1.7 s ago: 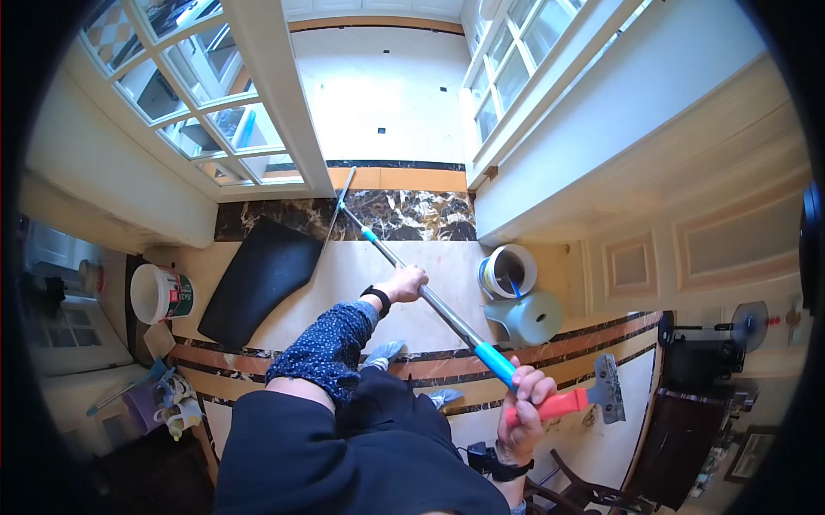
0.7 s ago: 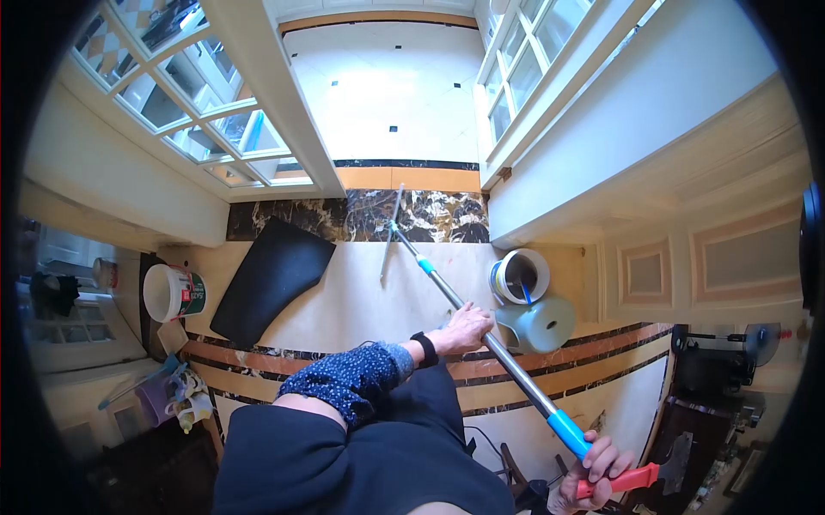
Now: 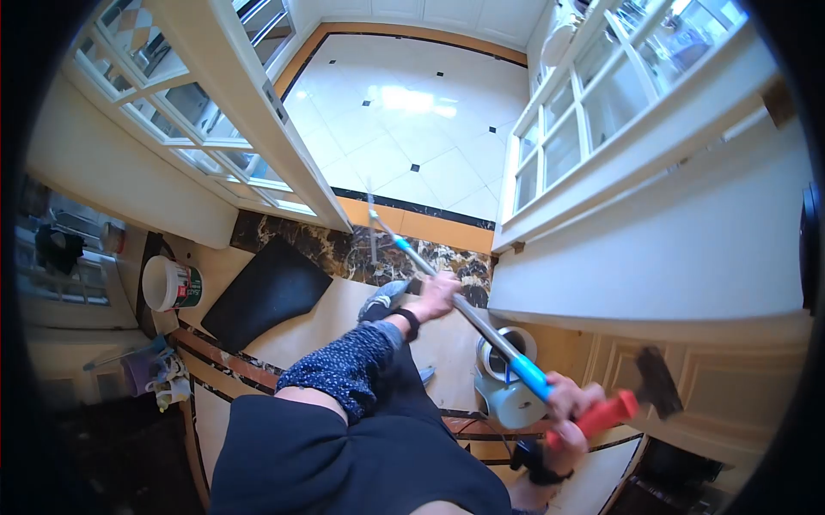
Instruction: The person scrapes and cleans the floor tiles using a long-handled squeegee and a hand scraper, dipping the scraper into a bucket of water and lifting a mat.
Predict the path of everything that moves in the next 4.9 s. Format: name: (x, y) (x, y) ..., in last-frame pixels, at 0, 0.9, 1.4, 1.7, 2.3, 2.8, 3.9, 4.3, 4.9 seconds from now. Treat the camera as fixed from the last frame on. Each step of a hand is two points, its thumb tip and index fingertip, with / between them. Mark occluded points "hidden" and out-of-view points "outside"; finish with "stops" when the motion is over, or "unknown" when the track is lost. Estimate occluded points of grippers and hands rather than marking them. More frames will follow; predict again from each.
long-handled squeegee with blue grip: (445, 290) (401, 125) (456, 179) (443, 154) (440, 133) (435, 242) (368, 393) (361, 441) (373, 481)
red-handled hand scraper: (621, 407) (472, 151) (616, 267) (574, 224) (489, 177) (483, 393) outside outside outside
left hand: (456, 295)/(457, 293) (408, 154)/(405, 146) (461, 238)/(461, 233) (447, 192)/(441, 180) (435, 153)/(435, 151) (427, 282)/(430, 278) (362, 399)/(367, 395) (357, 454)/(362, 448) (375, 483)/(377, 480)
right hand: (570, 418)/(583, 405) (431, 155)/(445, 162) (587, 263)/(592, 278) (523, 221)/(537, 227) (458, 172)/(464, 177) (464, 389)/(458, 395) outside outside outside

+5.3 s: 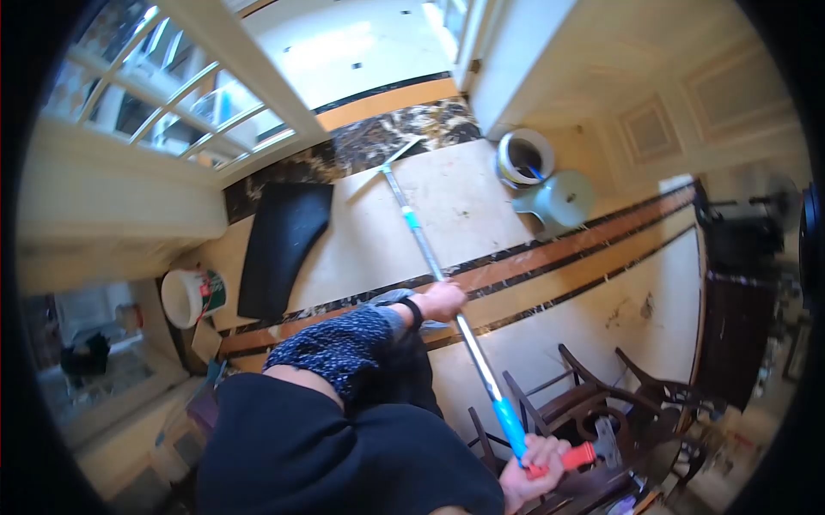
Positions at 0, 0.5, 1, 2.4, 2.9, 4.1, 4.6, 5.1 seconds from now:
long-handled squeegee with blue grip: (445, 286) (505, 325) (484, 325) (679, 350) (684, 307) (600, 297) (594, 205) (449, 51)
red-handled hand scraper: (581, 456) outside (640, 455) hidden hidden (737, 408) (718, 384) (606, 224)
left hand: (455, 313)/(456, 310) (516, 360)/(516, 355) (473, 341)/(471, 330) (665, 355)/(659, 350) (671, 338)/(668, 331) (589, 331)/(582, 324) (603, 222)/(594, 218) (455, 45)/(449, 56)
right hand: (562, 453)/(562, 456) outside (620, 452)/(619, 450) unknown

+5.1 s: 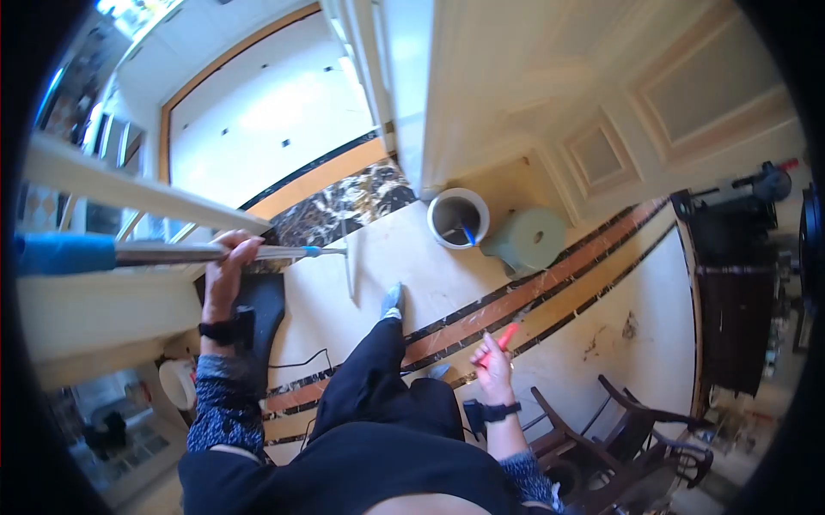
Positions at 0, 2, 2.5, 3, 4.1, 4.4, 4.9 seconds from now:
long-handled squeegee with blue grip: (247, 252) hidden (373, 218) (487, 272) (664, 272) (674, 272) (625, 324)
red-handled hand scraper: (508, 335) hidden (547, 333) (609, 399) (674, 295) (673, 281) (684, 287)
white water bucket with blue handle: (458, 219) hidden (519, 324) (589, 374) (661, 280) (660, 267) (657, 264)

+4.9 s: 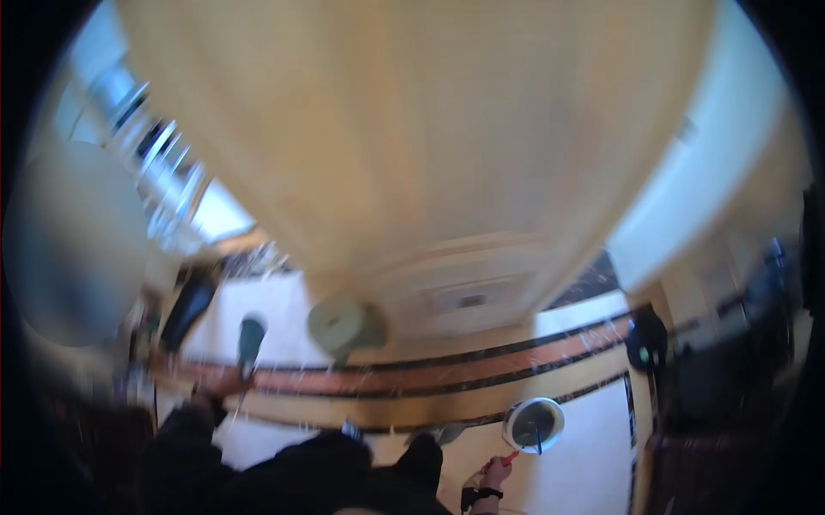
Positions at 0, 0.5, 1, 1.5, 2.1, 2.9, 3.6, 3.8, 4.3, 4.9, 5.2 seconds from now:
long-handled squeegee with blue grip: (244, 373) (151, 350) (144, 332) (168, 299) (143, 353) (149, 319) (167, 308) (180, 304) (131, 321) (168, 239) (147, 251)
red-handled hand scraper: (511, 457) (322, 381) (181, 319) (220, 288) (165, 362) (167, 319) (206, 308) (230, 298) (160, 332) (205, 234) (169, 267)
left hand: (252, 380)/(245, 376) (163, 347)/(165, 351) (112, 323)/(118, 321) (105, 307)/(103, 317) (70, 363)/(71, 367) (68, 348)/(69, 351) (90, 319)/(91, 317) (112, 313)/(112, 313) (66, 325)/(67, 325) (126, 248)/(126, 245) (99, 245)/(99, 247)
right hand: (495, 455)/(499, 454) (311, 394)/(316, 386) (168, 329)/(173, 326) (210, 295)/(216, 293) (159, 371)/(162, 370) (159, 325)/(164, 327) (197, 317)/(200, 318) (222, 306)/(226, 304) (155, 342)/(157, 342) (197, 243)/(201, 243) (165, 275)/(167, 276)

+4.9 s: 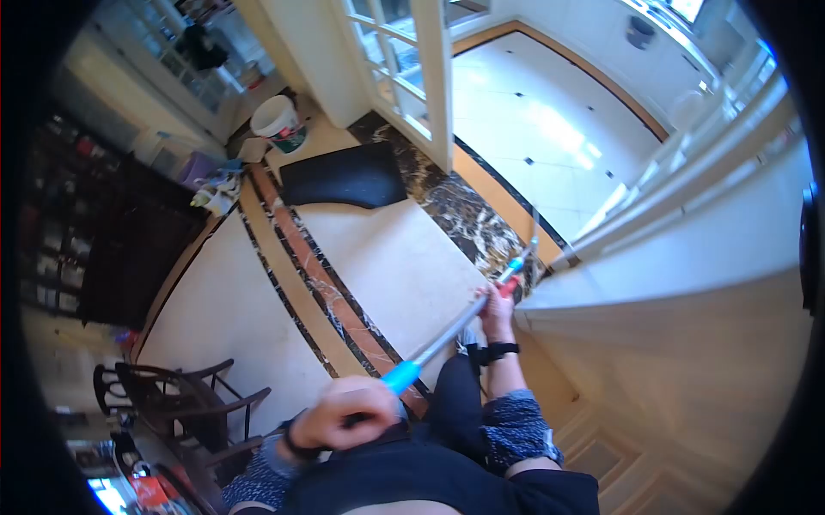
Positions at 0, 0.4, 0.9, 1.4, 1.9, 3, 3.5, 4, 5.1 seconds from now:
long-handled squeegee with blue grip: (467, 315) (391, 286) (366, 251) (362, 179) (355, 176) (281, 292) (241, 233) (222, 168) (280, 267)
red-handled hand scraper: (509, 286) (400, 268) (393, 239) (393, 198) (375, 210) (307, 282) (269, 264) (255, 199) (387, 200)
left hand: (374, 427)/(379, 422) (240, 398)/(239, 405) (195, 325)/(197, 337) (204, 149)/(207, 182) (197, 133)/(191, 162) (192, 396)/(217, 409) (141, 202)/(145, 220) (136, 150)/(131, 159) (170, 243)/(175, 246)
right hand: (484, 282)/(488, 280) (384, 288)/(387, 287) (381, 256)/(383, 257) (379, 213)/(384, 215) (366, 225)/(371, 228) (307, 301)/(311, 299) (266, 278)/(271, 281) (247, 204)/(254, 210) (378, 200)/(378, 200)

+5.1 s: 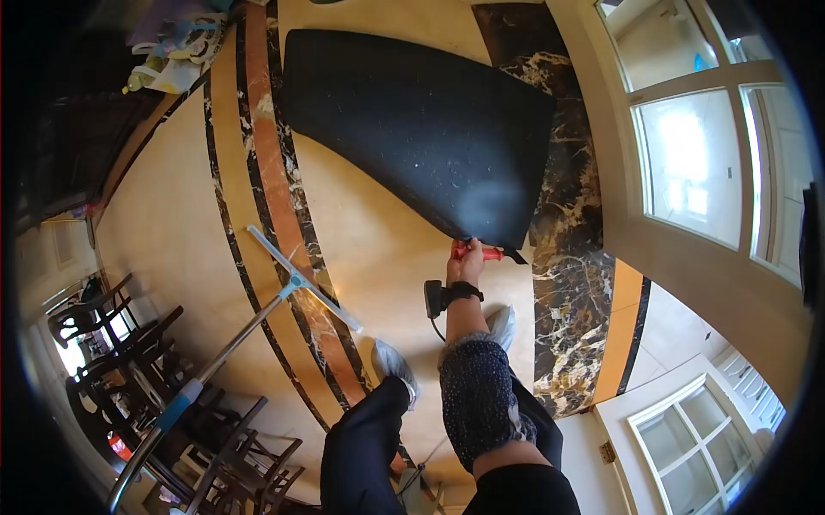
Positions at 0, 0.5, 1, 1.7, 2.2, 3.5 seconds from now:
long-handled squeegee with blue grip: (235, 345) (163, 409) hidden hidden hidden hidden
red-handled hand scraper: (491, 254) (643, 263) hidden hidden hidden hidden
black floor mat: (432, 133) (397, 113) outside hidden hidden hidden
right hand: (473, 235)/(473, 239) (556, 215)/(583, 212) unknown

